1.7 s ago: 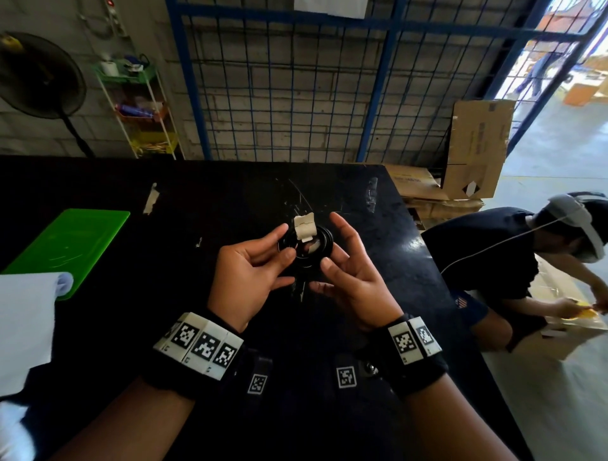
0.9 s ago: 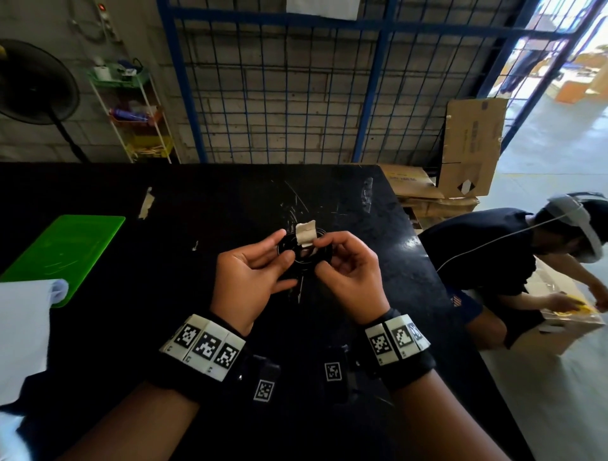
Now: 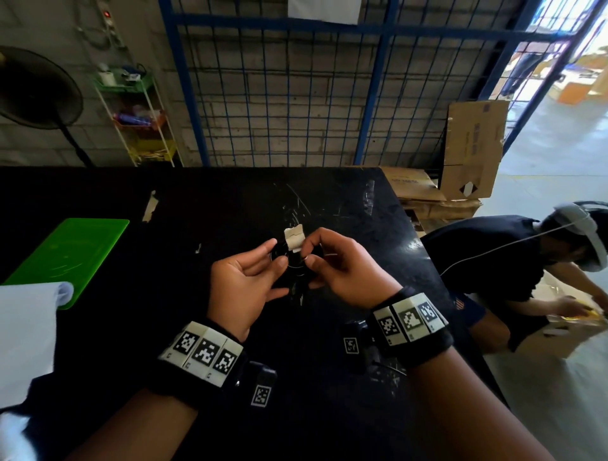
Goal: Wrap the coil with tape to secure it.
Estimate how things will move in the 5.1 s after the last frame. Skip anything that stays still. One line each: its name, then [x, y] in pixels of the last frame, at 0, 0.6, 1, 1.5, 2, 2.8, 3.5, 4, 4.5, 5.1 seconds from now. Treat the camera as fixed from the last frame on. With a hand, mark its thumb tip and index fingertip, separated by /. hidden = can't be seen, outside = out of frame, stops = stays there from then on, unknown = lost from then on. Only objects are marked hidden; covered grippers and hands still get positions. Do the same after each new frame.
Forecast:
coiled black cable with beige tape: [295, 258] [280, 251] [283, 255] [289, 263] [292, 261] [299, 262] [300, 266] [306, 277] [307, 276] [296, 264]
left hand: [285, 262]/[278, 239] [264, 252]/[258, 231] [267, 256]/[262, 232] [272, 264]/[268, 239] [275, 261]/[273, 241] [283, 263]/[281, 241] [286, 268]/[282, 246] [293, 277]/[287, 247] [297, 280]/[292, 251] [287, 267]/[282, 240]
right hand: [307, 257]/[304, 256] [302, 303]/[276, 243] [287, 300]/[283, 246] [293, 283]/[289, 258] [310, 297]/[292, 251] [299, 295]/[303, 265] [306, 298]/[303, 273] [316, 304]/[303, 281] [317, 308]/[310, 277] [316, 291]/[316, 288]

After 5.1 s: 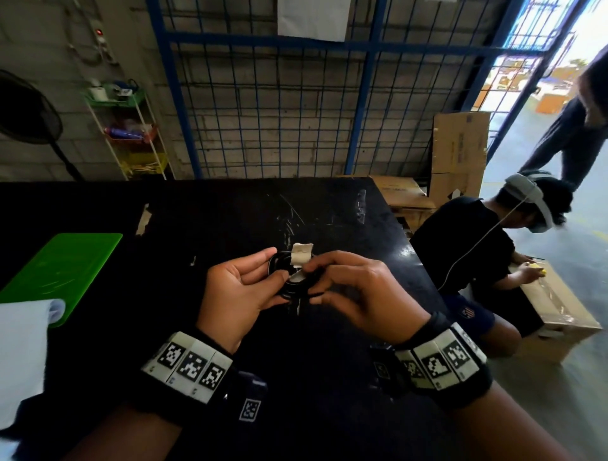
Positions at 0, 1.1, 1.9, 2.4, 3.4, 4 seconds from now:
coiled black cable with beige tape: [295, 273] [294, 270] [289, 255] [297, 258] [277, 248] [278, 250]
left hand: [285, 276]/[280, 250] [285, 274]/[279, 247] [275, 256]/[265, 234] [281, 260]/[274, 238] [263, 254]/[252, 232] [264, 255]/[252, 234]
right hand: [315, 299]/[315, 295] [309, 274]/[298, 274] [312, 273]/[320, 265] [310, 279]/[308, 270] [339, 260]/[332, 254] [325, 267]/[323, 249]

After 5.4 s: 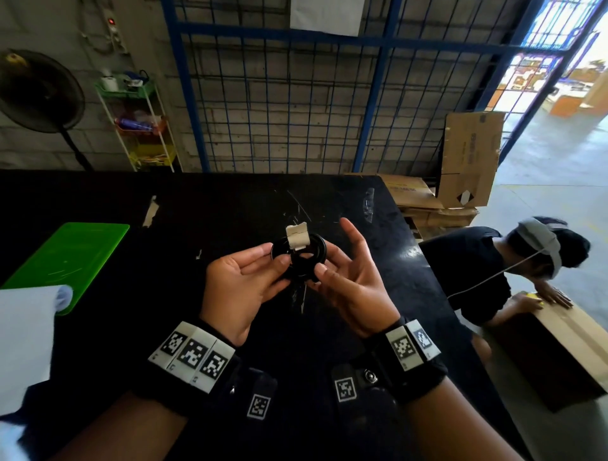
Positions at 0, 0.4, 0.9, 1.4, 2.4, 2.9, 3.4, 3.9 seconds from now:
left hand: [286, 260]/[276, 242] [286, 259]/[277, 244] [283, 255]/[271, 239] [282, 255]/[270, 239] [281, 252]/[267, 232] [286, 258]/[277, 238] [286, 247]/[282, 241] [288, 261]/[283, 254]
right hand: [319, 273]/[338, 220] [301, 284]/[301, 245] [307, 275]/[301, 269] [303, 280]/[307, 281] [311, 270]/[314, 260] [320, 268]/[314, 261] [322, 267]/[316, 268] [317, 275]/[320, 251]

